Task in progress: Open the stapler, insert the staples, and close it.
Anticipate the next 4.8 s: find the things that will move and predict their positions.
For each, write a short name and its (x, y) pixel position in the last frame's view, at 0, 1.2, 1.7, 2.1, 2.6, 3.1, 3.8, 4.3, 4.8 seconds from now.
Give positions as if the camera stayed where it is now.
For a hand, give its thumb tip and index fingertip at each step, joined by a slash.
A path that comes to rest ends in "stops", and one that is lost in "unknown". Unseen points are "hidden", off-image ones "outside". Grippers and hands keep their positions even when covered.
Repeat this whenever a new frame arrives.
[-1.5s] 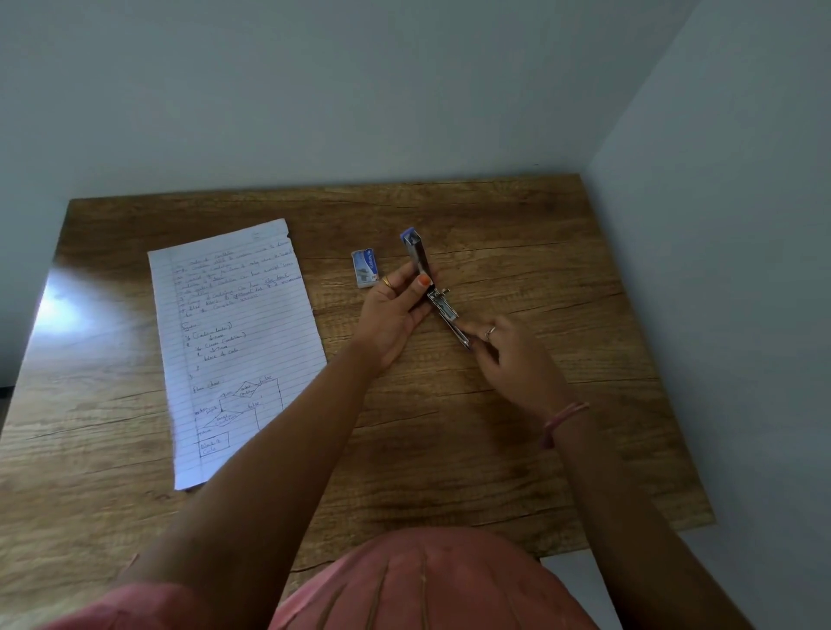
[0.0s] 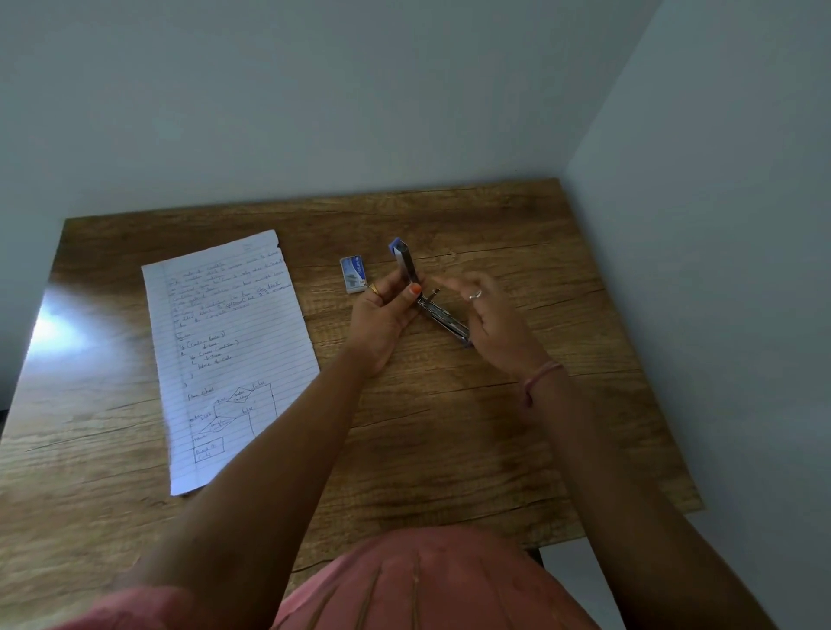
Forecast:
small metal stapler with blue tips: (423, 299) (424, 299) (428, 303) (453, 322) (443, 334) (438, 334) (440, 334) (425, 335) (419, 280)
left hand: (416, 292)/(420, 270) (417, 292)/(419, 268) (423, 292)/(425, 272) (446, 333)/(455, 312) (442, 353)/(452, 341) (435, 349)/(447, 340) (442, 349)/(443, 338) (417, 346)/(415, 335) (375, 345)/(383, 345)
right hand: (474, 307)/(437, 274) (454, 339)/(475, 299) (465, 336)/(475, 324) (473, 315)/(473, 306) (455, 296)/(416, 303) (439, 292)/(416, 305) (452, 295)/(411, 320) (416, 326)/(401, 324) (403, 281)/(424, 269)

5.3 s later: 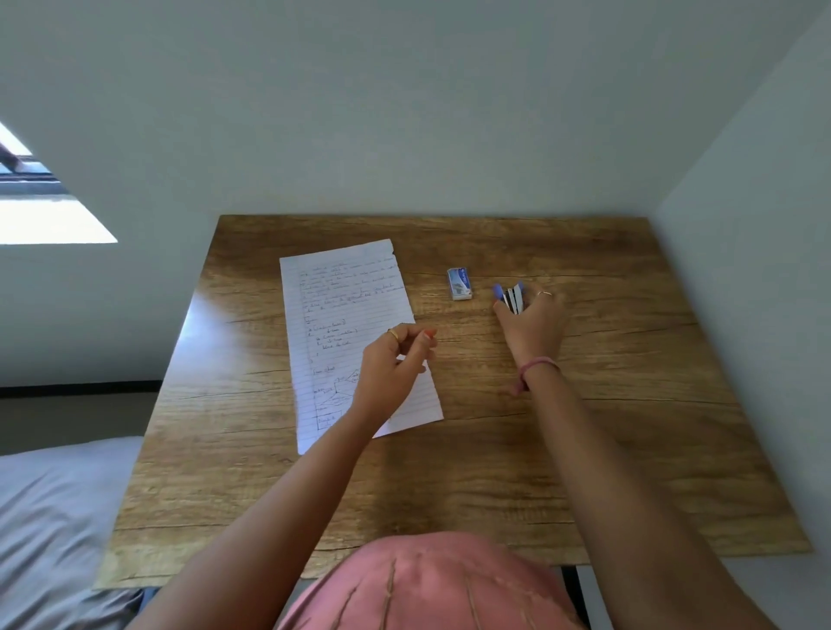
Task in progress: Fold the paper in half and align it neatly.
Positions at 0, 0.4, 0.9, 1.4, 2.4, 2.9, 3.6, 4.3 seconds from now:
handwritten lined paper sheet: (353, 338) (353, 338) (360, 344) (372, 328) (369, 386) stops
left hand: (428, 332)/(435, 331) (329, 319)/(313, 306) (313, 337)/(298, 337) (325, 331)/(319, 325) (306, 343)/(310, 339) (327, 402)/(332, 372) (336, 411)/(335, 380) (340, 412)/(340, 375)
right hand: (495, 297)/(523, 291) (419, 308)/(427, 297) (388, 326)/(408, 300) (416, 321)/(418, 319) (434, 343)/(418, 336) (435, 352)/(416, 341) (394, 386)/(386, 340) (396, 386)/(387, 341)

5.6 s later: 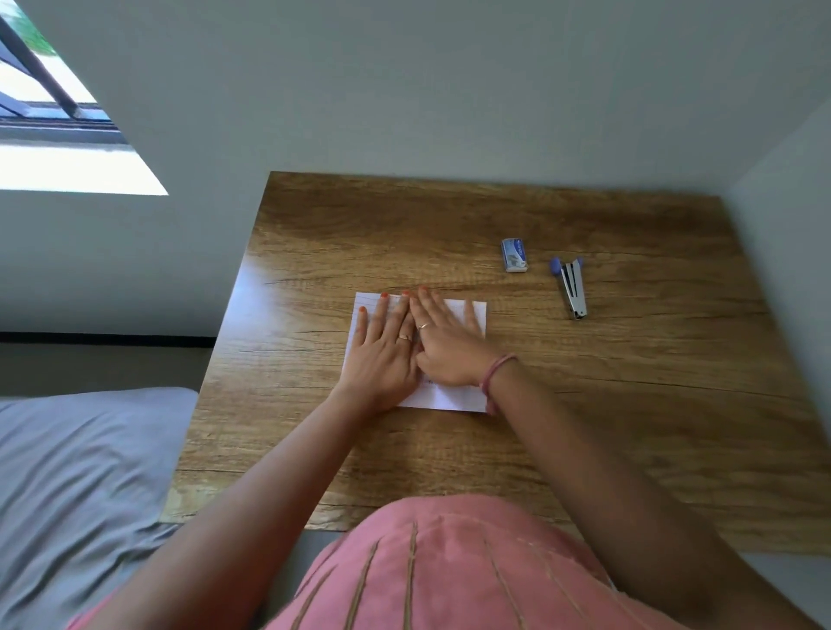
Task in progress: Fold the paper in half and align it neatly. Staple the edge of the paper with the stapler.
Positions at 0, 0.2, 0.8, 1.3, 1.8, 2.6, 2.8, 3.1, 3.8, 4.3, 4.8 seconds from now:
small metal stapler with blue tips: (571, 286) (571, 286) (571, 286) (571, 286) (571, 286) (574, 286) (602, 297) (577, 303) (565, 301) stops
handwritten lined paper sheet: (415, 352) (420, 350) (425, 357) (501, 254) (499, 245) (486, 220) (499, 207) (514, 196) (537, 195) (556, 197) (562, 196)
left hand: (423, 343)/(411, 299) (427, 341)/(394, 290) (433, 356)/(378, 283) (478, 310)/(409, 282) (492, 296)/(484, 272) (486, 273)/(468, 249) (497, 261)/(480, 238) (516, 253)/(495, 227) (535, 261)/(520, 220) (546, 263)/(537, 219) (553, 250)/(495, 179)
right hand: (417, 342)/(413, 291) (431, 342)/(441, 295) (431, 317)/(438, 284) (530, 280)/(529, 274) (565, 267)/(562, 270) (568, 303)/(558, 295) (575, 307)/(561, 289) (578, 285)/(563, 297) (576, 271)/(548, 276) (573, 278)/(541, 286) (570, 278)/(542, 284)

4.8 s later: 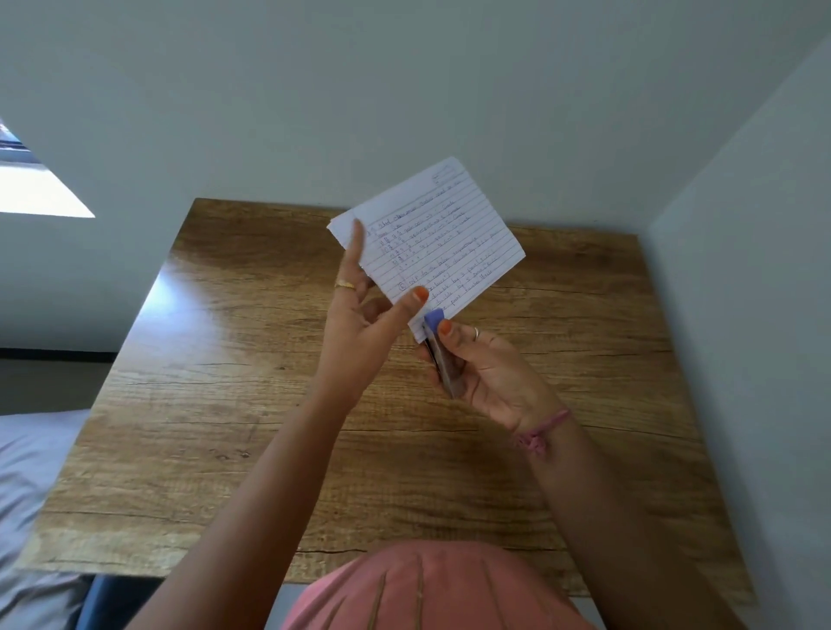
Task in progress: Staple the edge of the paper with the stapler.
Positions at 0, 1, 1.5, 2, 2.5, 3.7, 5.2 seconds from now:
small metal stapler with blue tips: (443, 352) (429, 361) (442, 353) (438, 357) (441, 366) (496, 340) (496, 340)
handwritten lined paper sheet: (428, 246) (420, 277) (429, 266) (433, 263) (442, 271) (428, 246) (419, 373)
left hand: (420, 298)/(365, 226) (414, 286)/(431, 290) (419, 288)/(427, 275) (448, 323)/(444, 303) (440, 321)/(442, 306) (395, 278)/(408, 265) (357, 354)/(373, 352)
right hand: (437, 326)/(419, 329) (416, 332)/(405, 338) (438, 325)/(418, 326) (433, 328)/(418, 334) (429, 329)/(417, 334) (476, 297)/(484, 278) (473, 352)/(456, 346)

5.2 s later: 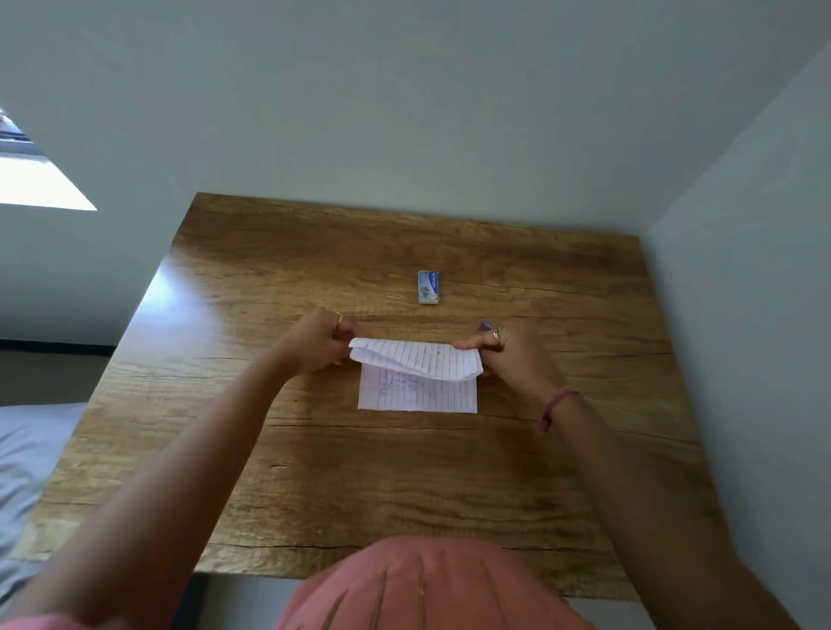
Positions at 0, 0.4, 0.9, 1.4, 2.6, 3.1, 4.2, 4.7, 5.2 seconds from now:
handwritten lined paper sheet: (417, 372) (417, 379) (418, 378) (418, 378) (419, 369) (417, 370) (426, 375) (461, 317) (482, 286)
left hand: (355, 351)/(371, 350) (376, 358)/(394, 339) (376, 356)/(392, 344) (384, 354)/(392, 351) (450, 382)/(452, 342) (456, 385)/(451, 340) (419, 390)/(358, 324) (406, 343)/(361, 313) (449, 344)/(437, 324)
right hand: (471, 351)/(455, 345) (467, 358)/(458, 348) (473, 371)/(463, 350) (467, 356)/(463, 341) (476, 370)/(470, 336) (462, 356)/(467, 329) (435, 368)/(452, 343) (456, 338)/(459, 326) (457, 309)/(453, 301)

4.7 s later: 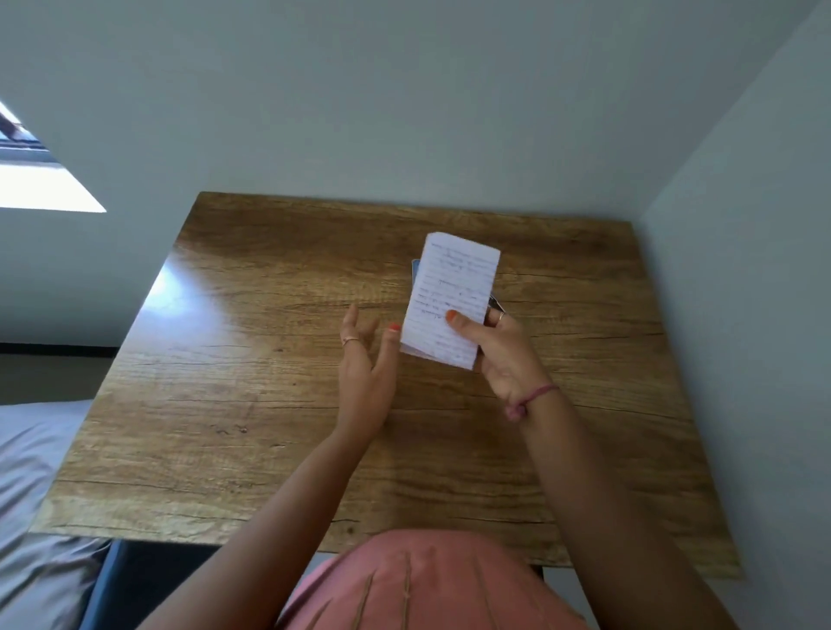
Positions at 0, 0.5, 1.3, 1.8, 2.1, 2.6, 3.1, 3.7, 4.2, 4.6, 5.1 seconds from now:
small metal stapler with blue tips: (499, 305) (499, 305) (481, 326) (461, 318) (452, 321) (445, 326) (444, 334) (453, 344) (448, 347) (449, 344) (472, 333)
handwritten lined paper sheet: (451, 299) (468, 267) (415, 239) (435, 234) (436, 244) (444, 249) (450, 257) (462, 260) (463, 261) (458, 259) (452, 264)
left hand: (397, 324)/(355, 297) (437, 323)/(426, 304) (390, 294)/(381, 264) (411, 290)/(400, 249) (408, 300)/(400, 256) (409, 303)/(404, 258) (410, 308)/(408, 263) (427, 311)/(392, 242) (461, 318)/(451, 301) (421, 296)/(440, 294) (405, 289)/(423, 281)
right hand: (446, 319)/(450, 308) (445, 289)/(442, 283) (475, 312)/(483, 300) (467, 296)/(434, 300) (448, 299)/(430, 295) (442, 294)/(421, 293) (437, 306)/(421, 304) (445, 311)/(431, 310) (434, 318)/(427, 317) (437, 309)/(424, 306) (468, 298)/(448, 294)

